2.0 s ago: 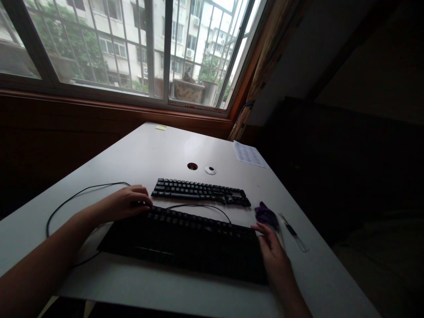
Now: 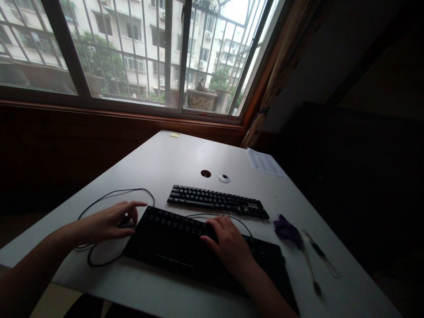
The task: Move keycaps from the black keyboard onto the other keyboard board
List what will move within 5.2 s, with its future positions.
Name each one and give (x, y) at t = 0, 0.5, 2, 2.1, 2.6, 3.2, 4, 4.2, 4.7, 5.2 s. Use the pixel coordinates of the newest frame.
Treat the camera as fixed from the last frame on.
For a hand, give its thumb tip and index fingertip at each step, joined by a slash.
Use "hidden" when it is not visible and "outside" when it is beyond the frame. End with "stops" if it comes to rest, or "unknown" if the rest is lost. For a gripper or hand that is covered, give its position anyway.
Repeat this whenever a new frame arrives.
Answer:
black keycap: hidden (174, 186) (176, 186) (176, 186) (151, 204) (154, 213) (158, 217) (157, 217) (161, 216) (155, 215)
left hand: (129, 230)/(144, 206) (129, 216)/(128, 219) (178, 186)/(175, 185) (179, 185)/(176, 184) (154, 206)/(154, 203) (155, 213)/(156, 213) (158, 220)/(160, 216) (157, 222)/(160, 217) (160, 219)/(164, 217) (170, 188)/(167, 190)
right hand: (204, 236)/(207, 225) (204, 241)/(206, 227) (219, 226)/(215, 226) (226, 221)/(223, 226) (258, 231)/(256, 239) (262, 227)/(264, 241) (267, 227)/(268, 247) (264, 229)/(265, 244) (257, 226)/(262, 242) (268, 226)/(270, 237)

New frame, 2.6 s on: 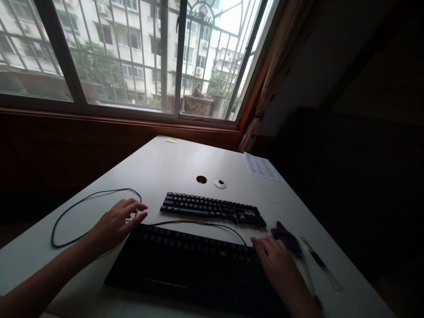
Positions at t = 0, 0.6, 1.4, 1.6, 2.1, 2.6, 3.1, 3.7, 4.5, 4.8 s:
black keycap: (144, 213) (147, 223) (150, 226) (150, 226) (154, 225) (148, 225) stops
black keycap: hidden hidden hidden hidden (169, 197) (169, 197) (170, 193) (167, 188) (161, 191) (160, 192)
left hand: (146, 215)/(147, 212) (147, 224)/(149, 223) (149, 231)/(153, 226) (149, 233)/(153, 227) (152, 229)/(157, 227) (163, 196)/(161, 198) (175, 193)/(172, 193) (170, 189)/(168, 189) (161, 194)/(161, 191) (162, 195)/(161, 194)
right hand: (255, 240)/(254, 249) (259, 236)/(262, 251) (264, 236)/(266, 257) (262, 238)/(263, 254) (255, 235)/(260, 252) (265, 235)/(267, 247) (264, 235)/(267, 249) stops

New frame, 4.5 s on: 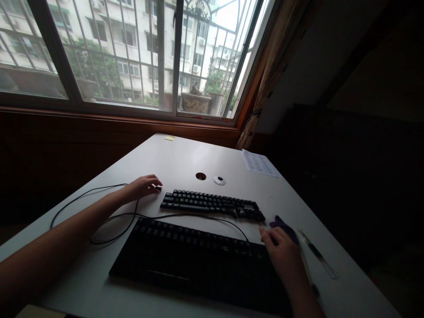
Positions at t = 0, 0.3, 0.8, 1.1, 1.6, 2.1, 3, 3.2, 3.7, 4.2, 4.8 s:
black keycap: (160, 188) (159, 189) (138, 219) (137, 236) (138, 234) (136, 234) (133, 233) (133, 234) (134, 235) stops
left hand: (160, 191)/(160, 188) (161, 192)/(160, 191) (132, 223)/(137, 218) (131, 239)/(135, 236) (131, 235)/(137, 233) (128, 238)/(136, 234) (129, 236)/(131, 234) (130, 235)/(131, 233) (126, 239)/(135, 237) (123, 246)/(137, 237) (123, 246)/(137, 238)

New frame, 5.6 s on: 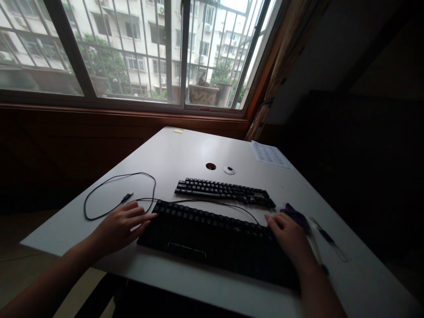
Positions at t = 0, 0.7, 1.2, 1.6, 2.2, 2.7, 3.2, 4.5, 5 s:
black keycap: (181, 182) (181, 182) (185, 178) (185, 177) (185, 177) (184, 175) (184, 173) (164, 215) (164, 214)
left hand: (145, 221)/(157, 216) (173, 180)/(175, 182) (189, 179)/(189, 178) (188, 176)/(187, 176) (189, 178)/(186, 177) (184, 173)/(182, 173) (187, 174)/(184, 173) (160, 215)/(164, 214) (158, 216)/(167, 213)

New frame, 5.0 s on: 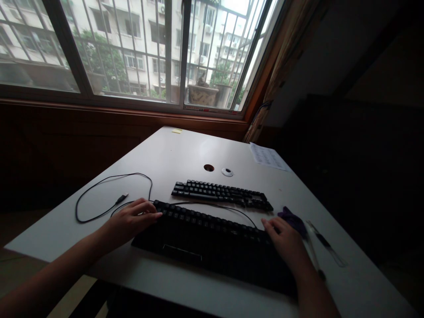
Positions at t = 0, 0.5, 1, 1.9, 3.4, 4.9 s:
black keycap: hidden hidden (189, 181) (189, 181) (189, 181) (182, 176)
left hand: (154, 219)/(163, 216) (153, 220)/(163, 217) (154, 221)/(162, 218) (152, 222)/(162, 219) (177, 182)/(182, 181) (185, 178)/(182, 178)

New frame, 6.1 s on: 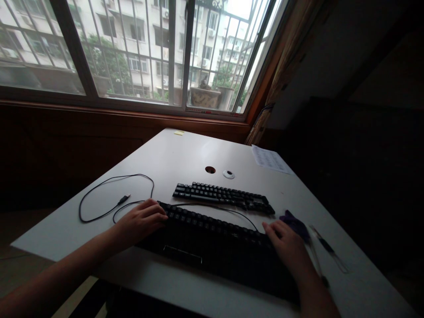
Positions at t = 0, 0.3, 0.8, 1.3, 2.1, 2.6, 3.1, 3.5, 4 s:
left hand: (164, 223)/(168, 221) (163, 220)/(164, 219) (163, 221)/(165, 219) (164, 220)/(165, 217) (165, 221)/(165, 222) (162, 225)/(169, 223) (157, 224)/(168, 221) (153, 210)/(165, 203) (160, 170)/(164, 168)
right hand: (264, 223)/(271, 238) (264, 223)/(270, 237) (263, 224)/(270, 238) (263, 224)/(269, 237) (263, 223)/(270, 237) (263, 223)/(269, 236) (247, 232)/(245, 232) (245, 233)/(240, 225) (171, 249)/(162, 234)

